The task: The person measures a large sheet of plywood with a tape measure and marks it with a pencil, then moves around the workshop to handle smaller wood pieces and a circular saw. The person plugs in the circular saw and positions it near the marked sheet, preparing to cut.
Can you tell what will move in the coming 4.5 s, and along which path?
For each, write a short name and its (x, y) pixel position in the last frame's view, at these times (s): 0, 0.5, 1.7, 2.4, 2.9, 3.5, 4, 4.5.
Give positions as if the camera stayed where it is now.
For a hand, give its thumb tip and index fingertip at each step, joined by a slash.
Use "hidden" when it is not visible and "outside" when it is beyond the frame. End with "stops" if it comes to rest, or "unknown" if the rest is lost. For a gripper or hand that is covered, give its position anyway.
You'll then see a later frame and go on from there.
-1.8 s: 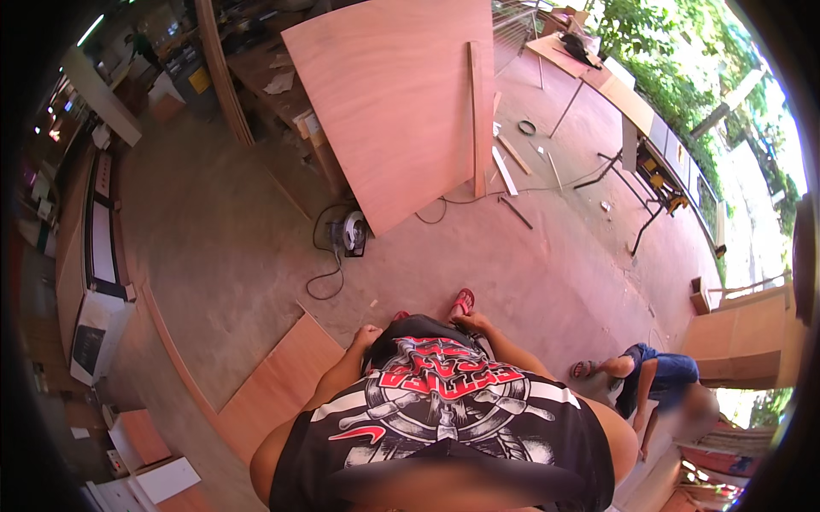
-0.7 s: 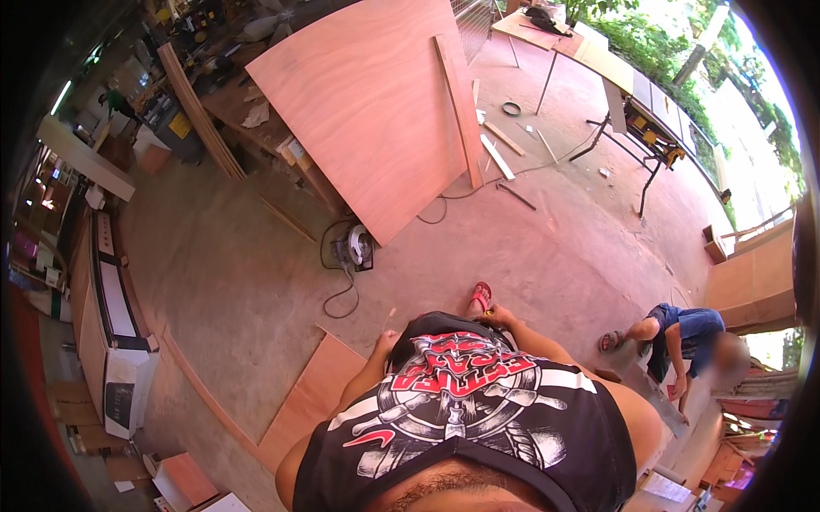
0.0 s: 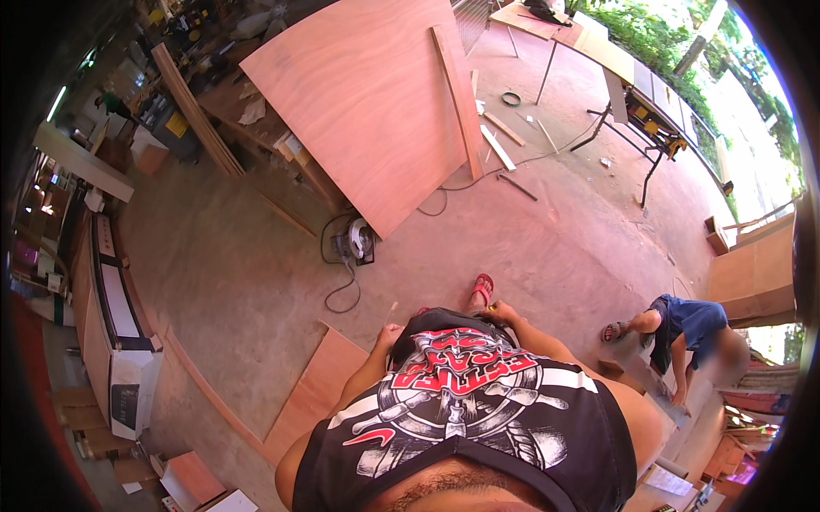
tape measure with yellow blade: (489, 312) (491, 309) (489, 307) (487, 306) (488, 304) (488, 305) (490, 305) (482, 283)
right hand: (479, 312)/(493, 310) (478, 310)/(492, 309) (475, 312)/(492, 304) (477, 306)/(490, 305) (475, 306)/(491, 299) (476, 306)/(492, 301) (476, 306)/(490, 303) (468, 284)/(474, 286)

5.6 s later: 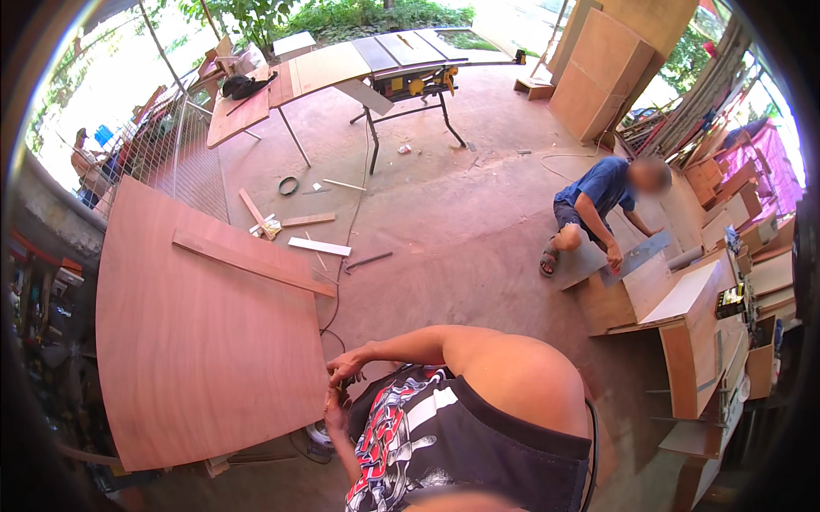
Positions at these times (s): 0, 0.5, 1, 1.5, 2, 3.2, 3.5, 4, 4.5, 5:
tape measure with yellow blade: (343, 380) (295, 380) (239, 376) (241, 368) (246, 347) (120, 321) (107, 303) (107, 239) stops
yellow pencil: hidden (281, 402) (233, 399) (233, 393) (236, 412) (171, 501) (148, 483) (150, 492) (155, 496) (158, 499)
left hand: (330, 389)/(337, 387) (281, 390)/(288, 391) (233, 385)/(239, 387) (235, 379)/(242, 384) (233, 413)/(237, 417) (162, 491)/(167, 491) (138, 476)/(142, 478) (141, 483)/(147, 487) (144, 489)/(151, 492) (148, 492)/(155, 498)
right hand: (332, 387)/(335, 380) (286, 387)/(289, 383) (232, 386)/(239, 376) (237, 383)/(242, 374) (247, 359)/(244, 358) (126, 317)/(125, 315) (110, 303)/(109, 299) (113, 239)/(113, 233) stops

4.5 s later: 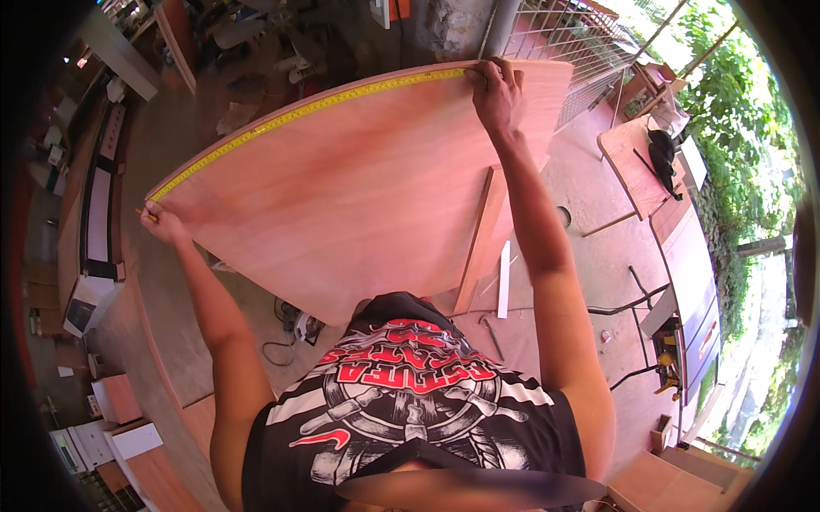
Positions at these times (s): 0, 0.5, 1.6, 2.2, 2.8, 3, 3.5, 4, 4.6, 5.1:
tape measure with yellow blade: (477, 73) (476, 73) (474, 79) (466, 75) (499, 68) (501, 67) stops
yellow pencil: (149, 216) (150, 214) (153, 212) (153, 209) (153, 234) (158, 241) (166, 238) stops
left hand: (148, 202)/(152, 204) (149, 201)/(149, 204) (155, 200)/(159, 203) (155, 195)/(160, 198) (146, 230)/(151, 219) (151, 231)/(153, 220) (168, 217)/(166, 216) (170, 210)/(167, 211) stops
right hand: (471, 73)/(477, 68) (475, 73)/(477, 67) (480, 75)/(484, 70) (481, 70)/(486, 64) (489, 69)/(495, 64) (490, 68)/(497, 64) stops

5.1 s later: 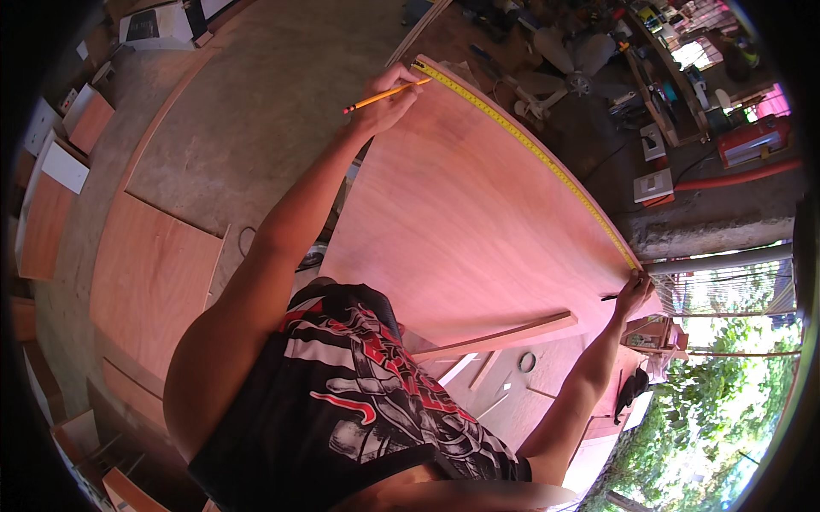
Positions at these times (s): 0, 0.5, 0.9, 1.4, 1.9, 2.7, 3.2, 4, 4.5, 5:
yellow pencil: (387, 95) (385, 92) (385, 91) (387, 80) (392, 81) (389, 82) (384, 79) (403, 89) stops
left hand: (416, 85)/(414, 83) (416, 84)/(412, 83) (415, 85)/(411, 83) (412, 61)/(406, 52) (418, 62)/(410, 59) (418, 63)/(410, 61) (415, 61)/(411, 57) (411, 62)/(407, 64) stops

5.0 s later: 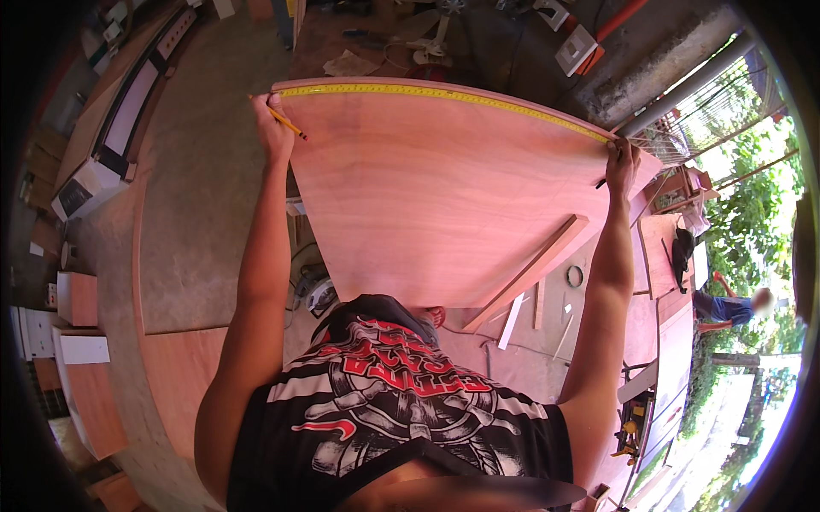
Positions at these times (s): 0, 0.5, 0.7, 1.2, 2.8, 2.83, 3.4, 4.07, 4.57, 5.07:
tape measure with yellow blade: (615, 146) (615, 144) (616, 145) (614, 144) (617, 150) (617, 147) (609, 142) (605, 138) (608, 143) (480, 346)
left hand: (276, 94)/(274, 96) (275, 93)/(273, 96) (275, 94)/(273, 97) (275, 94)/(273, 96) (262, 102)/(258, 108) (260, 104)/(254, 110) (371, 386)/(369, 391) (355, 298)/(356, 300) (354, 374)/(355, 376) (316, 370)/(318, 370)
right hand: (611, 143)/(616, 142) (611, 143)/(616, 143) (611, 143)/(616, 143) (610, 143)/(615, 143) (606, 143)/(610, 139) (606, 142)/(610, 138) (605, 138)/(610, 137) (606, 138)/(608, 133) (602, 139)/(607, 136) (472, 335)/(469, 339)

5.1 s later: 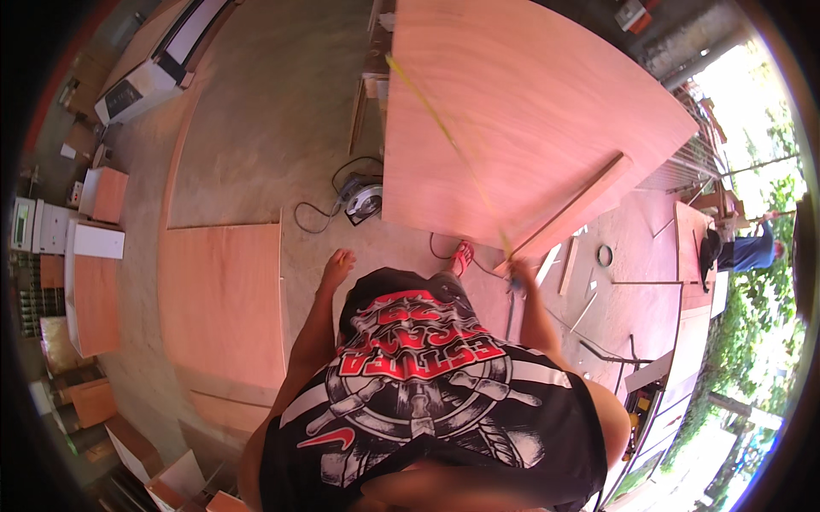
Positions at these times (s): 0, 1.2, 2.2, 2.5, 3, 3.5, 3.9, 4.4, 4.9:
tape measure with yellow blade: (516, 269) (338, 294) (174, 332) (167, 335) (174, 326) stops
left hand: (350, 254)/(350, 257) (215, 263)/(217, 267) (212, 233)/(214, 232) (185, 242)/(186, 239) (179, 241)/(182, 240) (172, 240)/(173, 237) (170, 246)/(172, 244) stops
right hand: (512, 256)/(507, 260) (336, 282)/(330, 287) (174, 327)/(173, 325) (166, 329)/(166, 327) (178, 320)/(175, 317) (178, 320)/(175, 315) (178, 324)/(179, 321) stops

